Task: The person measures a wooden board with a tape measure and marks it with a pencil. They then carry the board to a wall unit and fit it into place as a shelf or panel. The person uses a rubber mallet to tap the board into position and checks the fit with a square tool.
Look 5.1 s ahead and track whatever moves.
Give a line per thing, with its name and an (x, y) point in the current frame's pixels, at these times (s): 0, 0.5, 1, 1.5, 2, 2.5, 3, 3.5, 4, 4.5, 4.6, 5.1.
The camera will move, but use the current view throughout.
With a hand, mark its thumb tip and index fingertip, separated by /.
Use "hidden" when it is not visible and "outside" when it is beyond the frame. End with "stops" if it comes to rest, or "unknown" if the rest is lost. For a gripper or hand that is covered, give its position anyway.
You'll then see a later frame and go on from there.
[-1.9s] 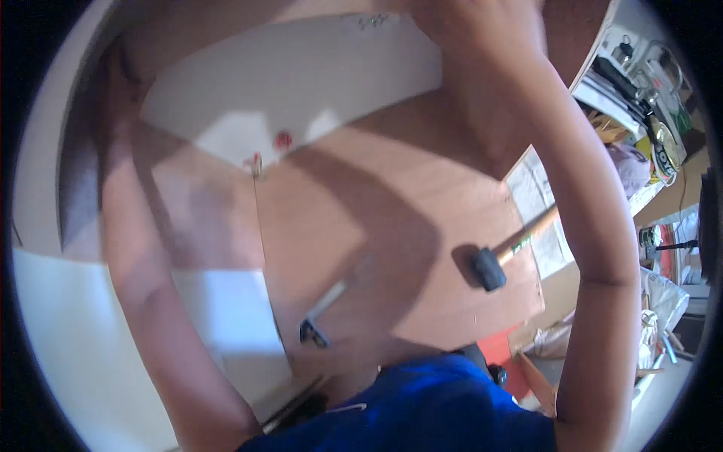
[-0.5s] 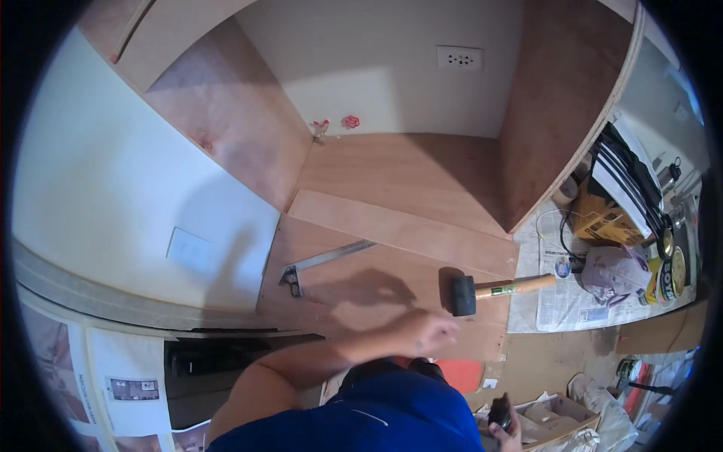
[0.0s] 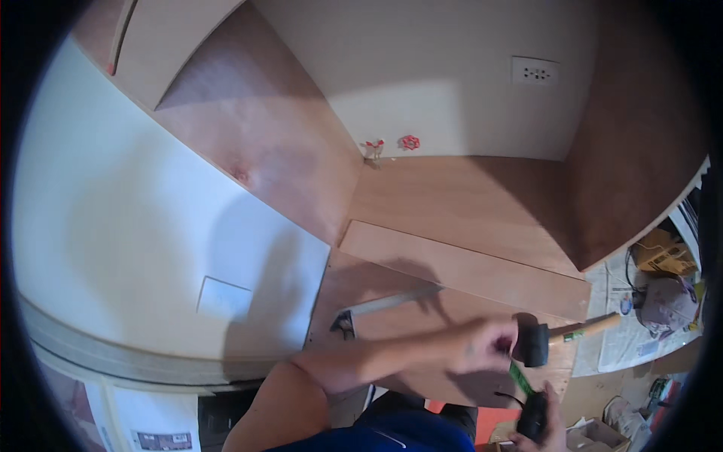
black tape measure with green blade: (532, 416) (529, 374) (535, 424) (485, 443) (542, 436) (529, 406) (489, 388) (489, 390) (482, 376) (479, 380) (474, 372) (463, 382)
left hand: (505, 362)/(504, 347) (357, 54)/(368, 51) (323, 38)/(331, 38) (306, 46)/(314, 50) (359, 158)/(367, 167) (374, 217)/(384, 223) (435, 278)/(447, 289) (412, 267)/(420, 275) (444, 306)/(447, 307) (444, 334)/(450, 333) (453, 344)/(460, 342) (417, 312)/(432, 320)
right hand: (517, 427)/(541, 382) (500, 423)/(530, 387) outside/(525, 417) outside/(500, 423) (541, 451)/(557, 417) (542, 424)/(557, 382) (484, 398)/(481, 378) (484, 389)/(477, 373) (483, 369)/(482, 339) (488, 380)/(486, 354) (484, 380)/(479, 356) (467, 384)/(470, 363)

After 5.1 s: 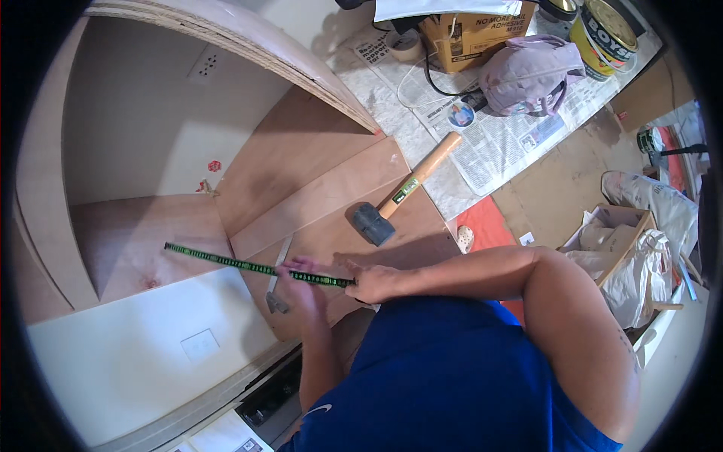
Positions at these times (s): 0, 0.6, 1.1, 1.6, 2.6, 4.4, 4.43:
black tape measure with green blade: (355, 287) (342, 280) (324, 208) (355, 165) (364, 166) (323, 231) (323, 231)
rubber mallet with wooden handle: (399, 195) (399, 195) (400, 203) (422, 130) (405, 143) (309, 102) (313, 97)
left hand: (278, 268)/(293, 264) (327, 268)/(344, 268) (300, 182)/(315, 178) (334, 137)/(350, 129) (342, 140)/(357, 130) (296, 216)/(310, 210) (296, 215)/(310, 210)
right hand: (346, 290)/(353, 269) (340, 284)/(346, 258) (416, 204)/(412, 190) (419, 127)/(417, 141) (401, 137)/(401, 153) (306, 104)/(310, 110) (307, 102)/(311, 108)

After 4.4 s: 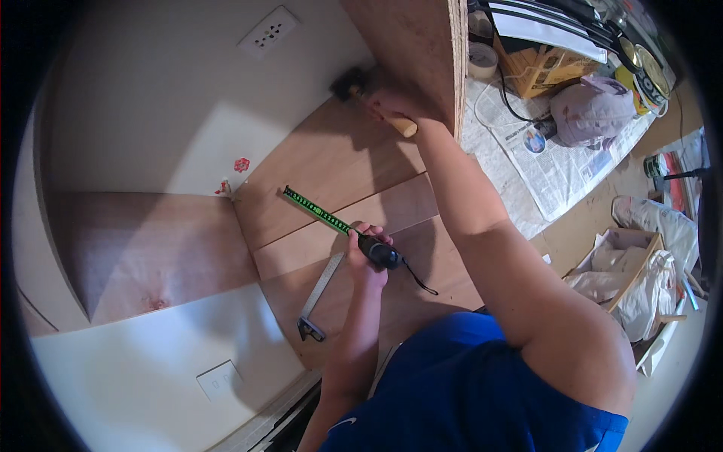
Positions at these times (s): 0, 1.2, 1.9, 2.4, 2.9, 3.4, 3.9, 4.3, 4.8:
plywood strip with white spot: (29, 215) (358, 207) (358, 276) (368, 299) (390, 298) (394, 292) (395, 295) (390, 284) (423, 268)
black tape measure with green blade: (380, 252) (365, 280) (373, 313) (373, 349) (399, 370) (407, 364) (404, 375) (385, 404) (324, 293)
rubber mallet with wooden handle: (371, 103) (375, 134) (522, 242) (496, 131) (509, 178) (506, 234) (507, 239) (501, 226) (535, 194)
left hand: (348, 233)/(365, 228) (324, 261)/(348, 255) (342, 289)/(355, 282) (355, 318)/(364, 326) (388, 350)/(395, 351) (390, 341)/(396, 340) (394, 353)/(404, 356) (367, 380)/(373, 380) (301, 273)/(298, 274)
right hand: (366, 107)/(369, 114) (380, 149)/(381, 154) (533, 263)/(519, 237) (500, 143)/(485, 129) (509, 204)/(501, 179) (522, 257)/(509, 239) (526, 269)/(504, 241) (512, 252)/(497, 226) (534, 219)/(528, 194)

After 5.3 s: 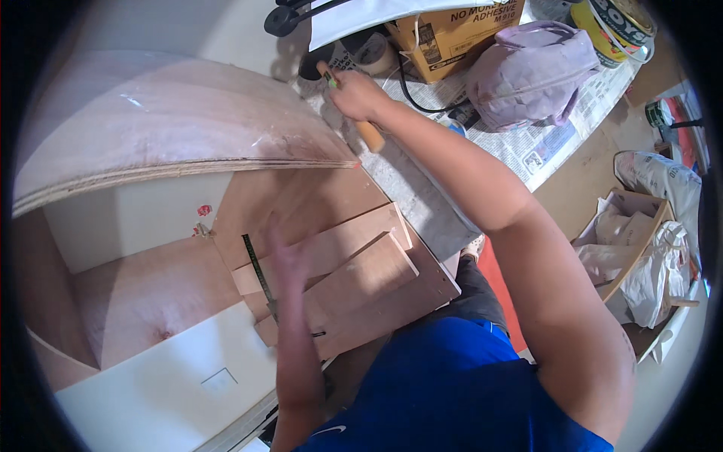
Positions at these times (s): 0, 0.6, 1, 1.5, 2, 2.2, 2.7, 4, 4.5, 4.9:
rubber mallet with wooden handle: (339, 93) (314, 100) (313, 101) (312, 99) (310, 106) (314, 102) (308, 106) (382, 172) (386, 176) (386, 184)
left hand: (307, 238)/(277, 223) (353, 162)/(347, 163) (354, 163)/(348, 164) (352, 165)/(347, 167) (352, 165)/(343, 165) (353, 164)/(346, 166) (354, 165)/(351, 171) (339, 163)/(345, 169) (340, 162)/(346, 172) (339, 163)/(343, 165)
right hand: (328, 101)/(326, 88) (311, 99)/(306, 70) (308, 103)/(300, 75) (309, 105)/(299, 78) (305, 105)/(299, 82) (309, 102)/(303, 80) (303, 106)/(300, 93) (391, 195)/(387, 158) (395, 201)/(391, 165) (397, 207)/(396, 170)

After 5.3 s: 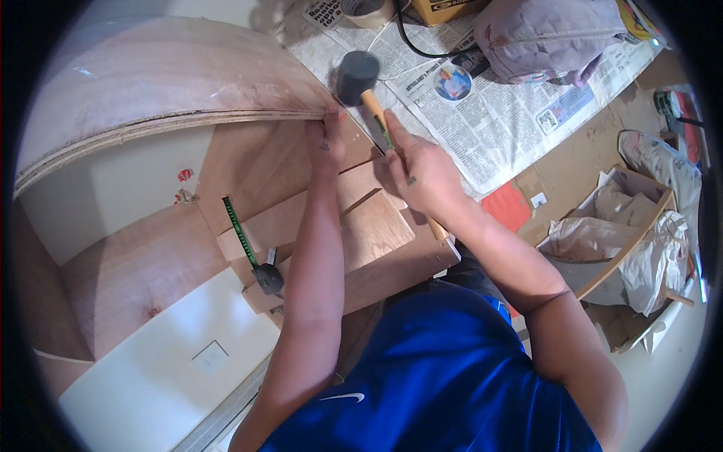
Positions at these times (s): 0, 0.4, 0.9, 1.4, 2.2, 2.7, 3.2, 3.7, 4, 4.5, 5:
plywood strip with white spot: (350, 240) (350, 240) (350, 240) (350, 240) (292, 262) (334, 165) (79, 245) (68, 305) (65, 318) (72, 265) (65, 301)
black tape measure with green blade: (268, 279) (268, 279) (268, 279) (268, 279) (226, 260) (250, 254) (242, 276) stops
rubber mallet with wooden handle: (383, 127) (384, 122) (430, 102) (428, 94) stops
left hand: (331, 105)/(335, 108) (333, 104)/(334, 108) (344, 99)/(327, 100) (316, 300)/(290, 279) (239, 263)/(231, 246) (264, 249)/(244, 238) (129, 329)/(121, 292) (97, 342)/(85, 317) (101, 344)/(86, 323) (108, 329)/(94, 308) (103, 341)/(88, 320)
right hand: (395, 154)/(393, 109) (395, 152)/(393, 110) (439, 124)/(435, 83) (407, 200)/(383, 168) (354, 266)/(343, 253) (525, 268)/(551, 265) unknown

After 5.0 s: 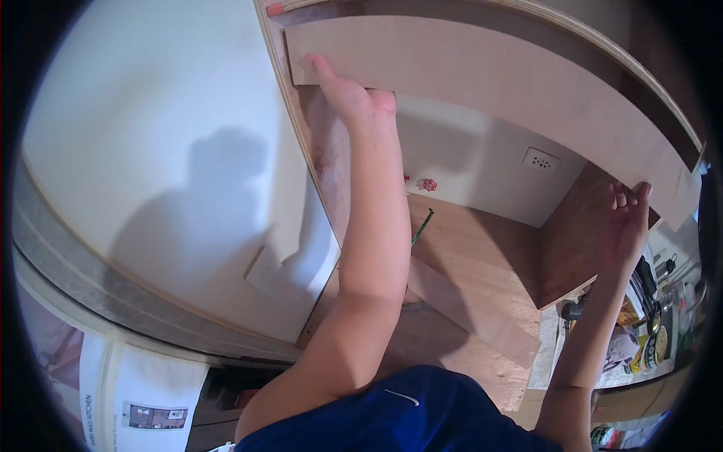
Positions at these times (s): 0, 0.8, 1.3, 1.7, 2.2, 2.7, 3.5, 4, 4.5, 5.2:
plywood strip with white spot: (503, 77) (493, 49) (548, 72) (548, 84) (547, 88) (539, 93) (520, 38) (532, 46) (548, 59) (545, 62)
left hand: (310, 58)/(336, 38) (295, 44)/(321, 21) (289, 34)/(306, 18) (308, 37)/(316, 29) (306, 30)/(309, 25) (312, 29)/(315, 26) (296, 25)/(294, 33) (277, 42)/(284, 41) (285, 36)/(294, 28) (356, 45)/(332, 28)
right hand: (646, 193)/(637, 182) (648, 164)/(639, 155) (644, 150)/(630, 152) (636, 160)/(623, 156) (628, 158)/(611, 155) (621, 168)/(603, 167) (626, 121)/(610, 118) (673, 154)/(662, 134) stops

